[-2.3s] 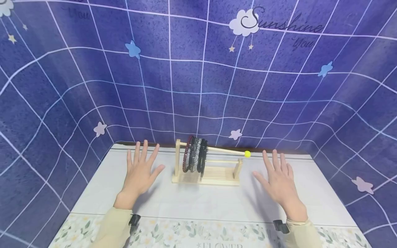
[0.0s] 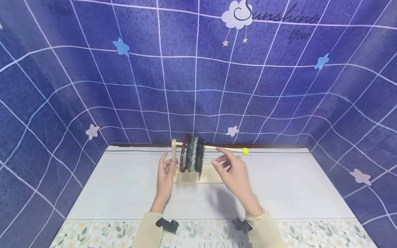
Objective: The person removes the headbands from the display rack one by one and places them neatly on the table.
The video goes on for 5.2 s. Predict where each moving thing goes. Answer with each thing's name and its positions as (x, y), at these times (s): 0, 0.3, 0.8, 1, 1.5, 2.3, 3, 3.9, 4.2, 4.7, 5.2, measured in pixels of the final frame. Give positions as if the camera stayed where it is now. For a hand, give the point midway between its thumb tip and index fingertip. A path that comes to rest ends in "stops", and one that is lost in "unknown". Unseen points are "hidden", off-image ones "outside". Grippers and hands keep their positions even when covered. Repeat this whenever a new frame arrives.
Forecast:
black toothed headband: (202, 155) (202, 155) (202, 154) (202, 153) (205, 151) (218, 148) (230, 148) (237, 142) (240, 141) (248, 140) (257, 141)
right hand: (210, 155) (202, 153) (197, 151) (197, 150) (199, 150) (214, 146) (230, 145) (238, 142) (242, 141) (251, 140) (260, 142)

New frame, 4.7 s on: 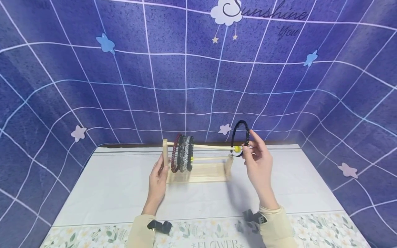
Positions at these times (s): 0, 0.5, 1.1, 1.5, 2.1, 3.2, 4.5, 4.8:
black toothed headband: (240, 138) (248, 139) (256, 144) (258, 146) (263, 153) (254, 163) (245, 169) (245, 170)
right hand: (242, 139) (251, 140) (258, 146) (259, 153) (264, 163) (256, 175) (250, 181) (248, 182)

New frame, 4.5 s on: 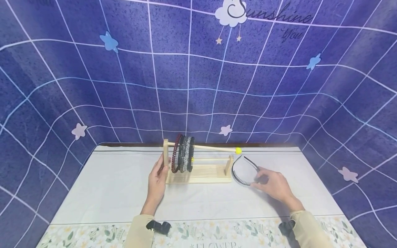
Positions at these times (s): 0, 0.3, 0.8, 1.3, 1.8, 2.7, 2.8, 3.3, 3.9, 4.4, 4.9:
right hand: (250, 183) (249, 183) (248, 183) (252, 173) (255, 167) (236, 167) (232, 168) (218, 170) (201, 171) (190, 164) (185, 161)

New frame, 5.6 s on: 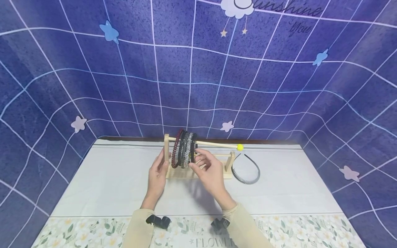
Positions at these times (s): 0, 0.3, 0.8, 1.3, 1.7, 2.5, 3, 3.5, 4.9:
black toothed headband: (194, 148) (194, 148) (197, 146) (199, 144) (203, 143) (208, 142) (212, 141) (218, 139) (238, 139)
right hand: (188, 157) (188, 157) (191, 155) (195, 154) (198, 153) (203, 153) (207, 152) (212, 150) (237, 147)

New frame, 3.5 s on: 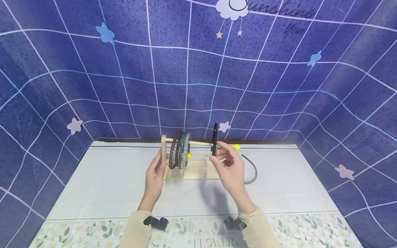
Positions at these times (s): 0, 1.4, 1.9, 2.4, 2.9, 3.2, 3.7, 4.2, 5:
black toothed headband: (215, 140) (235, 139) (243, 139) (249, 141) (257, 143) (263, 146) (272, 151) (278, 154) (276, 160)
right hand: (209, 150) (234, 147) (241, 147) (248, 148) (257, 150) (263, 153) (272, 159) (276, 163) (279, 169)

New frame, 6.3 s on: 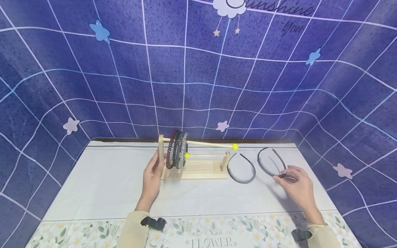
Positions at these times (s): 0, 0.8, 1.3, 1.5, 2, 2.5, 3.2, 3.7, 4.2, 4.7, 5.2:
right hand: (274, 176) (276, 177) (277, 178) (275, 179) (274, 181) (273, 179) (274, 174) (267, 169) (252, 168) (231, 170) (214, 172)

